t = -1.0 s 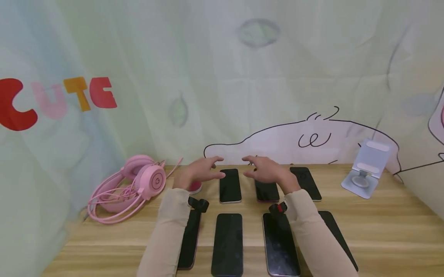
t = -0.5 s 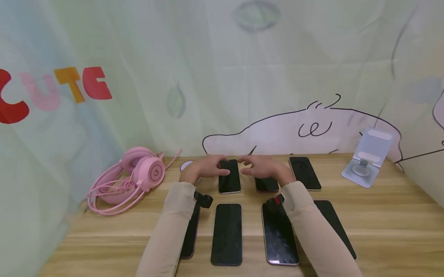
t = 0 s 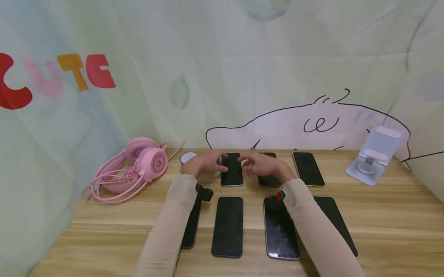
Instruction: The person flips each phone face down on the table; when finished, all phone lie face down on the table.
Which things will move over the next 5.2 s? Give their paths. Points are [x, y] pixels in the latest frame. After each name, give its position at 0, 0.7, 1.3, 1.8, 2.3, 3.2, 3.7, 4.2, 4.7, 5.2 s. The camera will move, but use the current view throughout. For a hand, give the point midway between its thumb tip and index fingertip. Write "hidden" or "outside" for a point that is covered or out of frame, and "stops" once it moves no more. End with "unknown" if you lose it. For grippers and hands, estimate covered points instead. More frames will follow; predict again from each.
left hand: [220, 162] [218, 164] [219, 164] [220, 164] [225, 163] [225, 155] [220, 155] [219, 156] [219, 161] [221, 165]
right hand: [232, 166] [233, 161] [234, 160] [232, 162] [235, 158] [227, 157] [228, 160] [229, 162] stops

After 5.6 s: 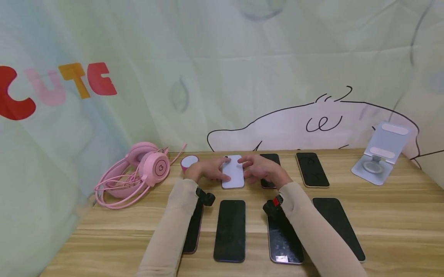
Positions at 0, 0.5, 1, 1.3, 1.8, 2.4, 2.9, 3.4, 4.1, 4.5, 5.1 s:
left hand: [224, 168] [225, 171] [231, 172] [241, 171] [253, 166] [259, 165] [260, 166] [260, 165] [258, 162] [260, 152] [260, 153]
right hand: [233, 167] [232, 170] [236, 168] [253, 166] [264, 165] [270, 163] [271, 162] [272, 161] [272, 153] [269, 153] [264, 157]

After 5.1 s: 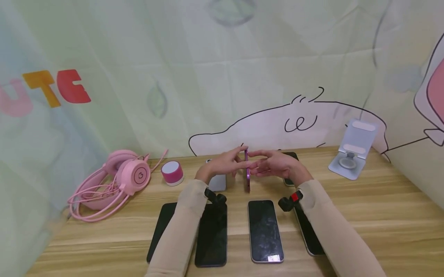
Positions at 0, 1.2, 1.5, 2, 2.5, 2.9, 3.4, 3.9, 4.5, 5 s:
left hand: [241, 154] [234, 163] [234, 166] [238, 167] [244, 171] [258, 172] [275, 166] stops
right hand: [245, 159] [244, 164] [246, 164] [250, 163] [258, 162] [272, 159] [284, 158] [290, 157] [294, 159] [289, 155]

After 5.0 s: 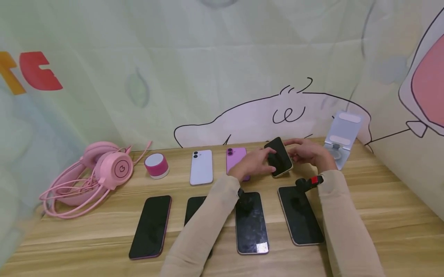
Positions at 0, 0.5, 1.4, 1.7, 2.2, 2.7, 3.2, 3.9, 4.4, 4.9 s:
cream phone: [278, 157] [274, 156] [267, 157] [269, 158] [274, 161] stops
left hand: [266, 160] [266, 150] [257, 147] [255, 150] [257, 156] [258, 160] [258, 161] [240, 153] [227, 158] [206, 169]
right hand: [276, 147] [269, 146] [260, 154] [261, 156] [267, 157] [269, 155] [269, 154] [257, 144] [240, 148] [222, 158]

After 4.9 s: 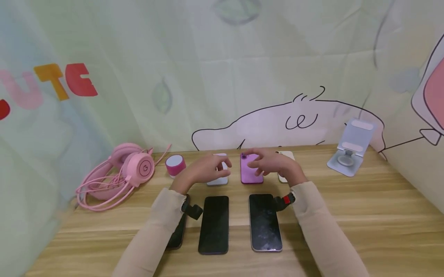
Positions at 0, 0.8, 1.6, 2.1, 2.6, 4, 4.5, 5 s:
large pink-purple phone: [178, 225] [178, 225] [178, 225] [168, 223] [176, 218] [176, 212] [169, 215] [168, 218]
left hand: [222, 170] [191, 186] [170, 203] [169, 205] [174, 199] [176, 187] [167, 191] [166, 200]
right hand: [237, 160] [200, 178] [181, 200] [174, 202] [180, 193] [180, 181] [175, 194] [172, 202]

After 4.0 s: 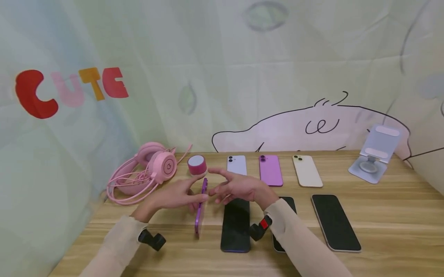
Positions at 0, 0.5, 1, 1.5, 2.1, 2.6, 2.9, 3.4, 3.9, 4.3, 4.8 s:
large pink-purple phone: [201, 208] [194, 211] [194, 213] [194, 215] stops
blue phone: [236, 224] [236, 224] [236, 224] [236, 224] [236, 224] [236, 224] [236, 224] [236, 224] [236, 223] [241, 216] [246, 210]
left hand: [199, 185] [191, 189] [190, 197] [191, 201] [192, 202] [202, 202] [212, 204] [226, 203] [228, 205] [231, 199] [237, 193]
right hand: [204, 180] [198, 192] [196, 199] [198, 203] [198, 203] [212, 197] [223, 196] [233, 197] [233, 196] [238, 190] [242, 181]

